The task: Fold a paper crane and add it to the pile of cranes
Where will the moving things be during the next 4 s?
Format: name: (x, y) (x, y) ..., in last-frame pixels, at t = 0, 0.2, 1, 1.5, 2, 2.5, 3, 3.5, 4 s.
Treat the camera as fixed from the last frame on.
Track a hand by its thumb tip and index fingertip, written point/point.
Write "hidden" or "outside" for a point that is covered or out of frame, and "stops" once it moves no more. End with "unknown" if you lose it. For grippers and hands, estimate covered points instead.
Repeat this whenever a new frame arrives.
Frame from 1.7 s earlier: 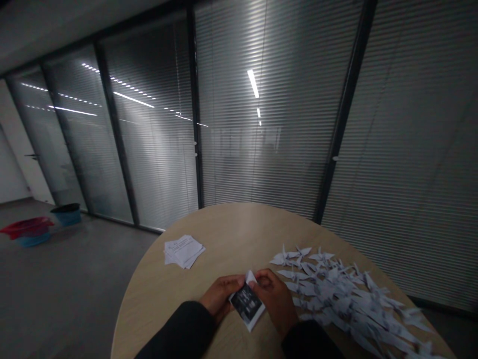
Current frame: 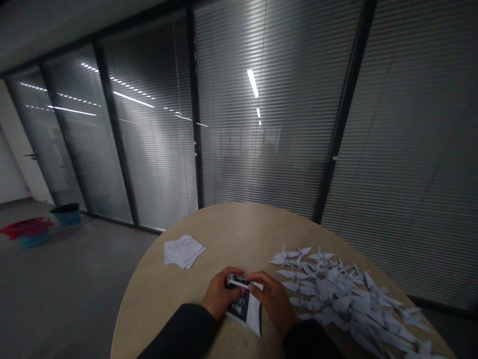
white origami paper with black print: (245, 304) (243, 302) (243, 299) (245, 292) (244, 293) (244, 296) (249, 307) stops
left hand: (248, 290)/(242, 276) (248, 288)/(241, 274) (245, 283)/(240, 273) (237, 269)/(244, 278) (240, 273)/(245, 282) (241, 275)/(248, 283) (247, 280)/(254, 290) (246, 284)/(250, 292) (250, 290)/(248, 295)

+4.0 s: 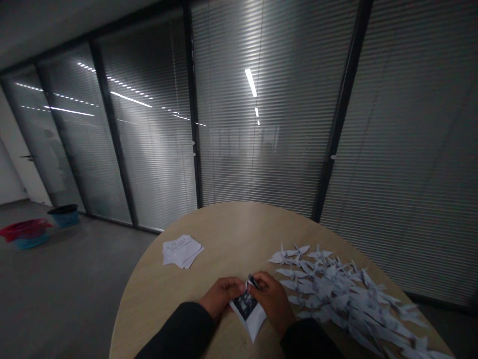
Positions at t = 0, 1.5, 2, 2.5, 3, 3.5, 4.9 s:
white origami paper with black print: (249, 307) (248, 298) (247, 299) (245, 299) (240, 290) (239, 294) (247, 312)
left hand: (247, 288)/(246, 293) (242, 276)/(239, 277) (243, 276)/(239, 281) (239, 272)/(236, 282) (232, 267)/(233, 270) (232, 267)/(232, 276) (240, 272)/(239, 284)
right hand: (249, 285)/(249, 283) (247, 287)/(243, 284) (240, 289)/(245, 283) (245, 297)/(246, 287) (248, 291)/(245, 276) (248, 295)/(241, 283) (237, 300)/(236, 307)

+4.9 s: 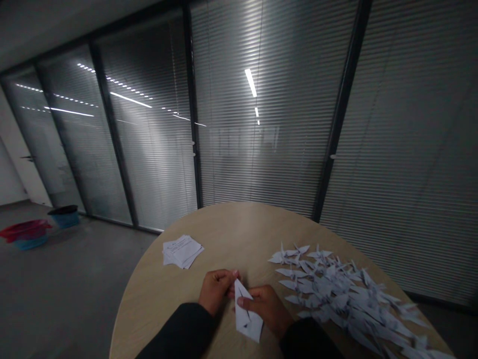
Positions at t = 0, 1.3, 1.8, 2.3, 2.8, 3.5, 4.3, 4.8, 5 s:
white origami paper with black print: (247, 312) (246, 285) (242, 290) (242, 291) (243, 292) (241, 298) (241, 290) stops
left hand: (240, 272)/(240, 284) (239, 281)/(242, 271) (239, 275)/(239, 280) (240, 278)/(241, 278) (243, 279)/(245, 284) (246, 286)/(245, 282) (234, 262)/(237, 281) unknown

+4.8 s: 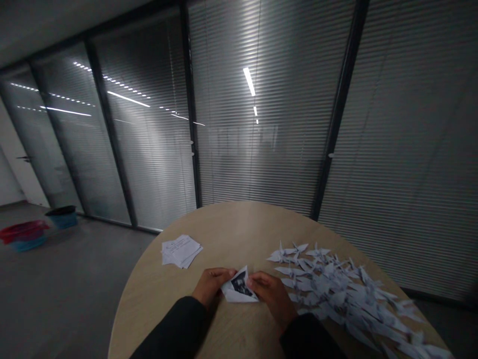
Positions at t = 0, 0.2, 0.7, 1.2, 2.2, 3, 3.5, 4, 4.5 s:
white origami paper with black print: (240, 287) (241, 289) (241, 297) (239, 301) (244, 311) (245, 308) (247, 299) (248, 287) (241, 295)
right hand: (246, 280)/(246, 285) (246, 281)/(246, 284) (244, 285)/(245, 290) (243, 289)/(246, 295) (246, 281)/(246, 288) (246, 280)/(247, 286) (250, 275)/(250, 281) (257, 269)/(256, 273) (247, 279)/(248, 286)

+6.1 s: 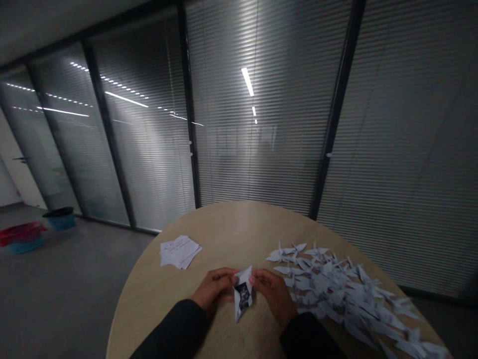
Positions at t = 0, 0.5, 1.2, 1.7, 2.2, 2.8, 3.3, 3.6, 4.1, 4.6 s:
white origami paper with black print: (243, 292) (241, 291) (240, 296) (240, 298) (241, 301) (243, 309) (248, 317) (244, 316) (247, 304) (244, 284)
left hand: (239, 279)/(242, 277) (237, 272)/(239, 281) (242, 284)/(238, 282) (239, 276)/(235, 289) (242, 276)/(235, 291) (249, 289)/(240, 298) (253, 300)/(245, 305) (252, 296)/(241, 307) (243, 278)/(247, 293) (243, 284)/(242, 278)
right hand: (248, 277)/(249, 281) (245, 275)/(244, 278) (242, 279)/(243, 281) (243, 279)/(242, 281) (243, 280)/(243, 284) (243, 276)/(241, 282) (245, 281)/(246, 287) (242, 280)/(242, 285) (249, 271)/(250, 279) (255, 266)/(256, 274)

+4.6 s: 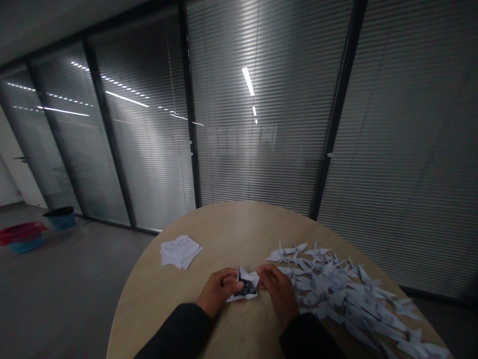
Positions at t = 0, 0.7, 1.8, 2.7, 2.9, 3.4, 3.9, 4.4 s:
white origami paper with black print: (246, 285) (242, 293) (243, 297) (241, 310) (241, 310) (237, 308) (237, 308) (240, 306)
left hand: (245, 286)/(244, 279) (244, 283)/(243, 280) (238, 271)/(243, 284) (244, 288)/(238, 288) (244, 287)/(238, 287) (240, 274)/(233, 289) (243, 276)/(238, 284) (245, 282)/(238, 284)
right hand: (257, 267)/(258, 275) (248, 278)/(249, 283) (246, 284)/(248, 284) (240, 290)/(243, 293) (240, 289)/(244, 292) (240, 289)/(244, 292) (239, 287)/(242, 292) (241, 284)/(244, 290)

